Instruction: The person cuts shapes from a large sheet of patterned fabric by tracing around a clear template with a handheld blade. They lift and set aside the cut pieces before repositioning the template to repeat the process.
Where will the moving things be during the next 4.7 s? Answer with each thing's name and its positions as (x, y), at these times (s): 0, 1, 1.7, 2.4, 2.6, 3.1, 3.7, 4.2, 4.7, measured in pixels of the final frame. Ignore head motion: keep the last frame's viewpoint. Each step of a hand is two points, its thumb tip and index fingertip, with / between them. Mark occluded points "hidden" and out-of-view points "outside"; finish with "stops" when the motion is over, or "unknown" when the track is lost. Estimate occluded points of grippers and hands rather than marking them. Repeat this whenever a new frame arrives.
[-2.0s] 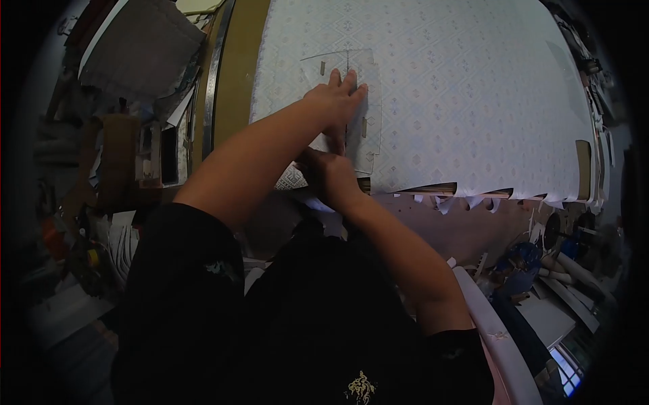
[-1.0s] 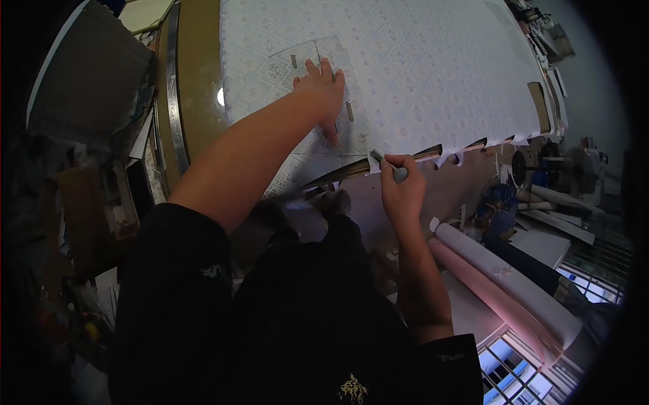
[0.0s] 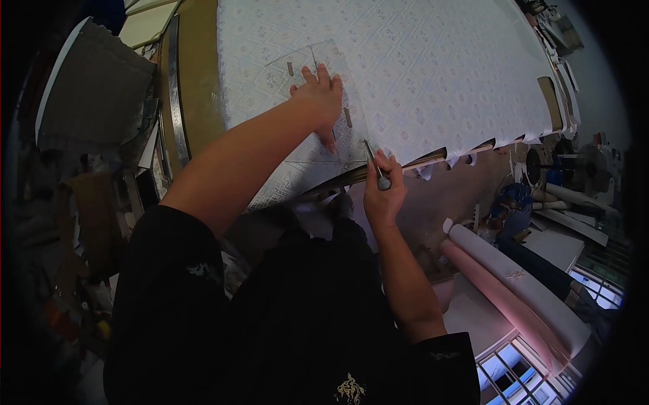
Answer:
gray utility knife: (376, 167) (397, 133) (392, 134) (391, 145) (390, 144) (389, 142) (385, 137) (361, 59) (363, 43)
right hand: (371, 163)/(375, 160) (395, 140)/(391, 132) (391, 141)/(386, 133) (385, 142)/(389, 140) (383, 140)/(387, 139) (384, 138)/(388, 137) (376, 137)/(383, 135) (352, 59)/(358, 56) (363, 49)/(360, 44)

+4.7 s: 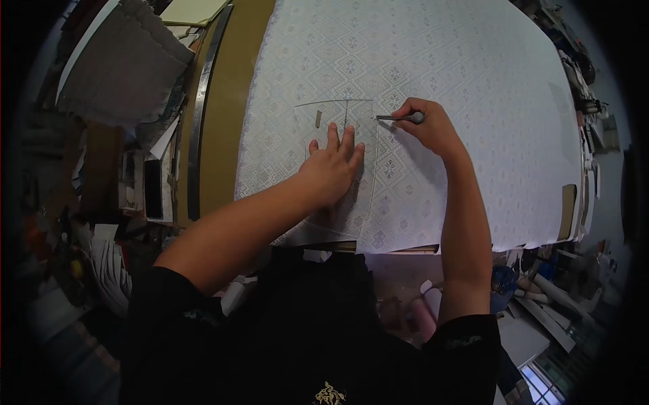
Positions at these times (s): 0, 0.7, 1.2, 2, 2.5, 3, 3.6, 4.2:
gray utility knife: (402, 118) (400, 117) (391, 135) (389, 115) (395, 91) (308, 91) (299, 84) (274, 90)
left hand: (327, 210)/(355, 141) (324, 216)/(358, 145) (331, 204)/(357, 143) (324, 216)/(357, 146) (343, 182)/(355, 143) (345, 171)/(354, 146) (355, 168)/(353, 148) (356, 173)/(358, 153)
right hand: (399, 124)/(398, 118) (395, 124)/(395, 118) (383, 131)/(389, 128) (381, 111)/(388, 110) (393, 97)/(390, 89) (311, 97)/(307, 90) (301, 90)/(294, 87) (287, 96)/(279, 96)

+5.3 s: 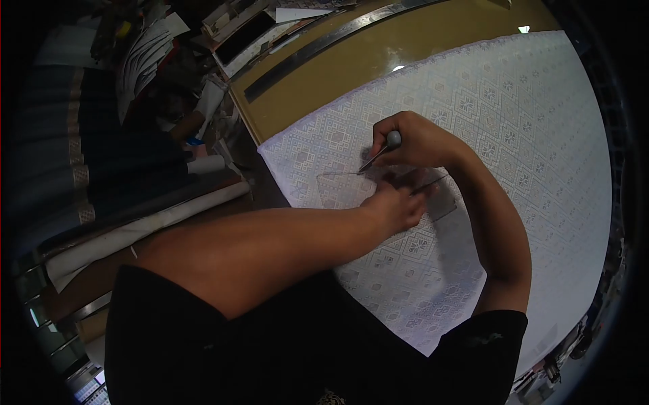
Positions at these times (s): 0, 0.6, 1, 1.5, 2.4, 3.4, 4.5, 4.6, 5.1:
gray utility knife: (382, 151) (405, 137) (449, 287) (373, 293) (446, 291) (424, 320) (414, 315) (406, 312) (359, 303)
clear plastic template: (387, 206) (387, 206) (387, 206) (387, 206) (454, 244) (443, 293) (438, 295) stops
shaped patterned fabric piece: hidden hidden hidden hidden (378, 198) (396, 202) (393, 195) (393, 196) (387, 201)
left hand: (393, 217)/(416, 207) (401, 217)/(419, 202) (400, 220)/(424, 208) (371, 217)/(425, 205) (364, 233)/(379, 195) (390, 199)/(384, 171) (371, 196)/(390, 153) (371, 195)/(391, 154) (374, 200)/(393, 159)
right hand: (381, 167)/(380, 157) (395, 148)/(391, 134) (447, 282)/(455, 279) (365, 277)/(380, 276) (422, 278)/(440, 280) (404, 301)/(421, 308) (397, 300)/(410, 305) (389, 299)/(398, 304) (352, 296)/(361, 291)

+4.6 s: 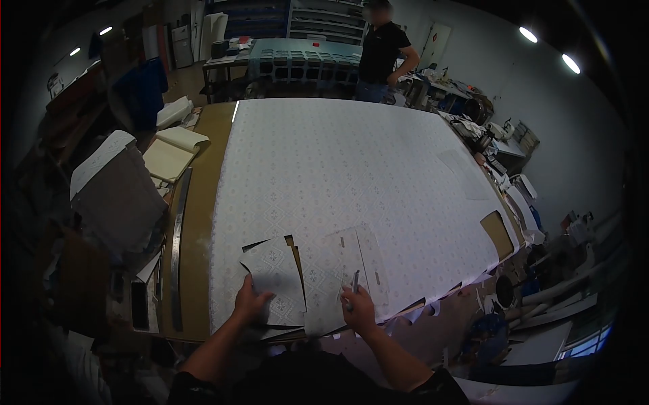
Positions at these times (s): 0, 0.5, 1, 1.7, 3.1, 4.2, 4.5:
gray utility knife: (353, 289) (336, 319) (323, 318) (320, 318) (315, 321) (406, 267) (406, 266)
shaped patterned fabric piece: (276, 281) (275, 284) (276, 284) (273, 283) (225, 269) (215, 268) (215, 268)
left hand: (271, 294)/(253, 273) (271, 291)/(254, 272) (271, 291)/(254, 272) (269, 290)/(251, 271) (211, 275)/(197, 259) (304, 285)/(293, 272) (304, 284)/(294, 273)
right hand: (342, 300)/(343, 293) (330, 323)/(327, 316) (322, 321)/(319, 315) (318, 321)/(317, 313) (310, 329)/(310, 322) (397, 286)/(398, 273) (397, 281)/(398, 270)

